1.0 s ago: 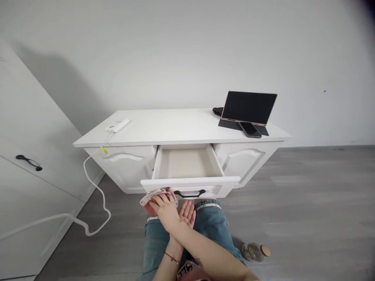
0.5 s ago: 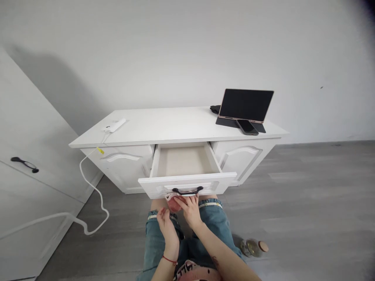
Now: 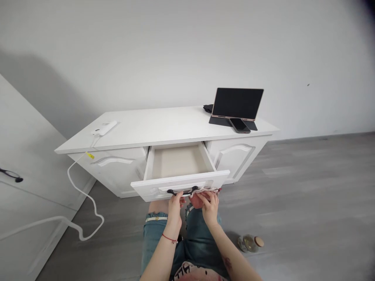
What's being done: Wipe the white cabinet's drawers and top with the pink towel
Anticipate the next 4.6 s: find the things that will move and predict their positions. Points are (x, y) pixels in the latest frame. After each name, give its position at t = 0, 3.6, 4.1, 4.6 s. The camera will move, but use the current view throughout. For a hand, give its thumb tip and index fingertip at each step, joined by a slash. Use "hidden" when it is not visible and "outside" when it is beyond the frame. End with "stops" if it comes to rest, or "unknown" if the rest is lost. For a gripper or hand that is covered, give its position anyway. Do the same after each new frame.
pink towel: (200, 198) hidden (198, 213) (204, 217)
white drawer with black handle: (180, 185) (177, 156) stops
left hand: (183, 191)/(182, 195) (176, 158)/(174, 164) (175, 154)/(173, 158) (176, 154)/(173, 157)

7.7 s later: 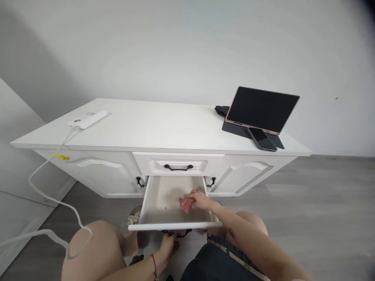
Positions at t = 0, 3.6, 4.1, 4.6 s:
pink towel: (187, 204) hidden (159, 200) (167, 201)
white drawer with black handle: (176, 226) hidden hidden (176, 202)

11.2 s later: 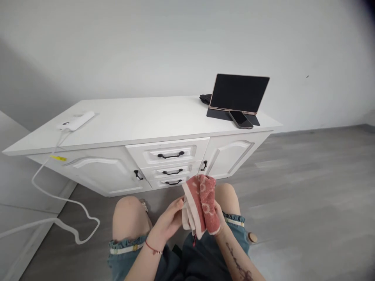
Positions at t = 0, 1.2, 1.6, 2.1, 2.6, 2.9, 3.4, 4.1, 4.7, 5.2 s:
pink towel: (200, 205) (192, 237) (179, 224) (191, 222) (195, 229) (195, 230) (226, 185) (226, 183) (232, 183) (240, 186)
white drawer with black handle: (170, 151) (170, 151) (170, 151) (170, 151) (170, 151) (170, 151) (170, 151) (169, 153) (172, 171) (174, 189)
left hand: (184, 201)/(189, 198) (159, 216)/(178, 217) (171, 218)/(172, 206) (163, 202)/(171, 195) (191, 227)/(188, 196) (189, 207)/(186, 188) unknown
right hand: (201, 203)/(198, 202) (200, 212)/(195, 212) (199, 213)/(186, 210) (210, 210)/(207, 224) (214, 211)/(199, 188) (199, 226)/(189, 217) (226, 186)/(223, 184) (226, 184)/(224, 182) (234, 182)/(227, 179) (249, 184)/(240, 182)

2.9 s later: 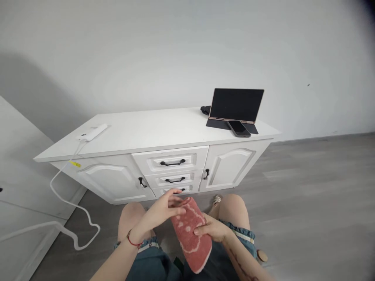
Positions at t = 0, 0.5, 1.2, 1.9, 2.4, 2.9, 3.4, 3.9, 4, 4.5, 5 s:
pink towel: (192, 233) (226, 192) (226, 191) (233, 191) (242, 194) (251, 175) (159, 170) (153, 193) (151, 194) (153, 163) (165, 159)
white drawer with black handle: (172, 159) (172, 159) (172, 160) (173, 178) (175, 195) (177, 199) (177, 200) (178, 202) stops
right hand: (196, 230)/(187, 221) (226, 193)/(223, 192) (226, 191)/(224, 189) (234, 189)/(228, 187) (250, 192)/(241, 190) (258, 173)/(252, 172) (160, 176)/(161, 170) (160, 198)/(152, 198) (159, 197)/(151, 195) (157, 167)/(153, 164) (167, 164)/(166, 161)

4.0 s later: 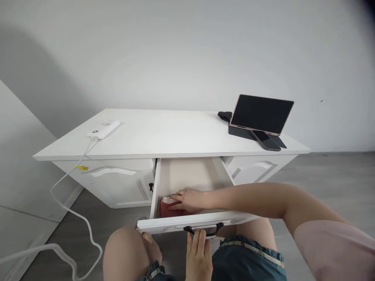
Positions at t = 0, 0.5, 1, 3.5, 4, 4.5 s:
pink towel: (170, 207) (168, 169) (182, 166) hidden hidden (234, 191)
left hand: (206, 243)/(210, 240) (210, 243)/(212, 241) (208, 244)/(211, 241) (203, 242)/(210, 241) (203, 244)/(210, 243) (202, 254)/(211, 255)
right hand: (181, 212)/(170, 208) (174, 173)/(168, 170) (184, 171)/(182, 168) unknown

